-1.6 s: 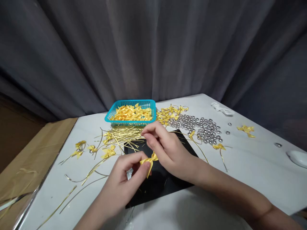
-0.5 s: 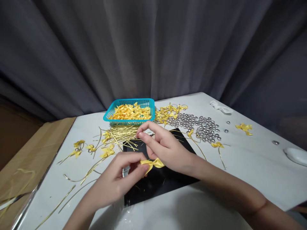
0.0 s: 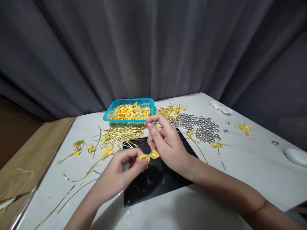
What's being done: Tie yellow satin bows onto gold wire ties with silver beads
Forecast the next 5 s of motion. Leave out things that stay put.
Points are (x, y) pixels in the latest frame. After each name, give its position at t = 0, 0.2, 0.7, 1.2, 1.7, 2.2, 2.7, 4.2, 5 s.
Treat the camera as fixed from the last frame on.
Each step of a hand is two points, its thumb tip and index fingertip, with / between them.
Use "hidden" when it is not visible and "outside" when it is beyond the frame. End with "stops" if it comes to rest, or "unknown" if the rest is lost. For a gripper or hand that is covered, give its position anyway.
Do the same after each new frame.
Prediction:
yellow satin bow: (149, 157) (151, 160) (152, 159) (151, 158) (147, 149) (150, 156) (136, 146) hidden hidden
yellow satin bow: hidden hidden hidden hidden hidden hidden hidden (121, 101) (151, 124)
needle with gold tie cord: (148, 134) hidden hidden hidden (152, 131) (148, 134) (143, 139) (207, 71) hidden
left hand: (149, 158)/(144, 171) (151, 160)/(146, 174) (147, 153)/(146, 159) (151, 157)/(147, 167) (145, 151)/(145, 159) (150, 157)/(148, 166) (130, 147)/(131, 160) (123, 99)/(121, 99) (149, 123)/(151, 122)
right hand: (147, 125)/(147, 128) (145, 128)/(143, 129) (140, 128)/(141, 133) (142, 128)/(142, 132) (153, 123)/(151, 126) (144, 129)/(142, 133) (152, 142)/(145, 143) (205, 84)/(208, 69) (159, 118)/(152, 121)

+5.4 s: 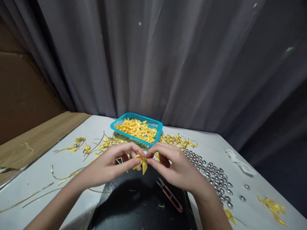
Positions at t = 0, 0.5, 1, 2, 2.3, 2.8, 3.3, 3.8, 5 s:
yellow satin bow: (142, 162) (147, 166) (147, 166) (147, 165) (143, 148) (141, 147) (142, 146) (143, 150) (141, 145)
needle with gold tie cord: hidden (146, 160) (147, 160) (147, 160) hidden hidden hidden hidden (157, 148)
left hand: (142, 158)/(145, 160) (144, 161)/(142, 169) (143, 162)/(138, 170) (141, 163)/(137, 171) (137, 151)/(135, 156) (136, 147)/(135, 153) (135, 148)/(133, 154) (136, 150)/(135, 157) (137, 144)/(136, 142)
right hand: (149, 159)/(147, 161) (153, 161)/(152, 165) (154, 161)/(155, 167) (152, 158)/(153, 164) (148, 145)/(152, 152) (141, 149)/(142, 155) (150, 144)/(150, 144) (150, 147)/(149, 150) (148, 147)/(150, 149)

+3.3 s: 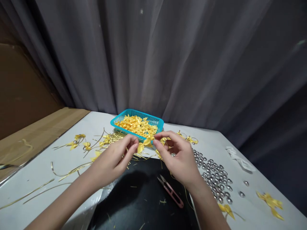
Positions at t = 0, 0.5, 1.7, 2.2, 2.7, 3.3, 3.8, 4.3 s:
yellow satin bow: (145, 144) (146, 148) (144, 142) (142, 148) (142, 149) (143, 150) (142, 150) (142, 155)
needle with gold tie cord: hidden hidden (161, 146) (154, 151) (157, 148) (158, 150) (158, 150) hidden
left hand: (138, 145)/(136, 152) (138, 148)/(137, 154) (140, 142)/(138, 139) (138, 142)/(137, 139) (140, 142)/(138, 143) (146, 149)/(143, 147) (139, 146)/(140, 147) (145, 148)/(143, 148)
right hand: (154, 142)/(153, 141) (153, 144)/(152, 148) (151, 145)/(153, 147) (142, 151)/(146, 151) (148, 147)/(146, 146) (144, 146)/(146, 148) stops

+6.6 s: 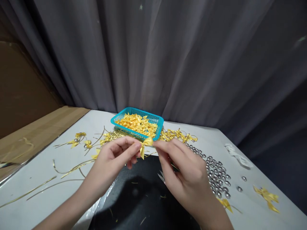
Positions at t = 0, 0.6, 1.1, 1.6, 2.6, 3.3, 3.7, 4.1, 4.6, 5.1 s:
right hand: (160, 150)/(152, 149) (161, 151)/(152, 150) (160, 151)/(151, 149) (160, 151)/(150, 149) (160, 151)/(151, 151) (159, 151)/(150, 149) (159, 154)/(149, 150) (159, 152)/(149, 149) (159, 152)/(149, 149) (159, 155)/(152, 159)

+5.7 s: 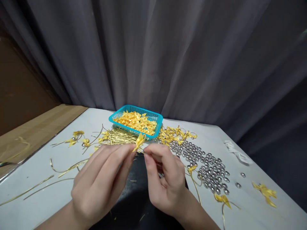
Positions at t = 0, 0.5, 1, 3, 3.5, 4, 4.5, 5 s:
yellow satin bow: (139, 142) (144, 146) (139, 145) (133, 153) (131, 171) (129, 171) (129, 172) (131, 176)
needle with gold tie cord: (142, 151) hidden hidden (269, 140) (140, 146) (137, 144) (140, 149) (148, 151)
silver bead: hidden hidden hidden hidden hidden hidden (170, 130) (156, 148)
left hand: (128, 156)/(140, 151) (124, 177)/(141, 155) (122, 179)/(141, 154) (127, 150)/(128, 158) (143, 141)/(142, 149) (137, 135)/(131, 146) (141, 141)/(138, 153) (147, 152)/(144, 165)
right hand: (147, 159)/(141, 156) (145, 159)/(140, 154) (141, 156)/(137, 153) outside/(278, 124) (142, 136)/(140, 140) (175, 148)/(177, 147) (170, 130)/(165, 130) (157, 148)/(152, 147)

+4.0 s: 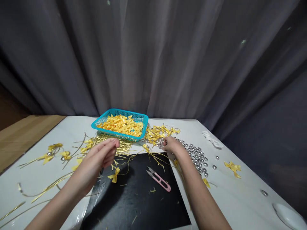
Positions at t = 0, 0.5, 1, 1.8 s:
needle with gold tie cord: (121, 147) (124, 151) (130, 151) (127, 150)
silver bead: hidden (153, 129) (138, 147) (127, 149)
left hand: (120, 138)/(116, 150) (123, 144)/(122, 156) (129, 152)/(128, 165) (130, 152)/(130, 160)
right hand: (161, 145)/(163, 144) (152, 129)/(149, 129) (138, 147)/(134, 147) (129, 148)/(120, 147)

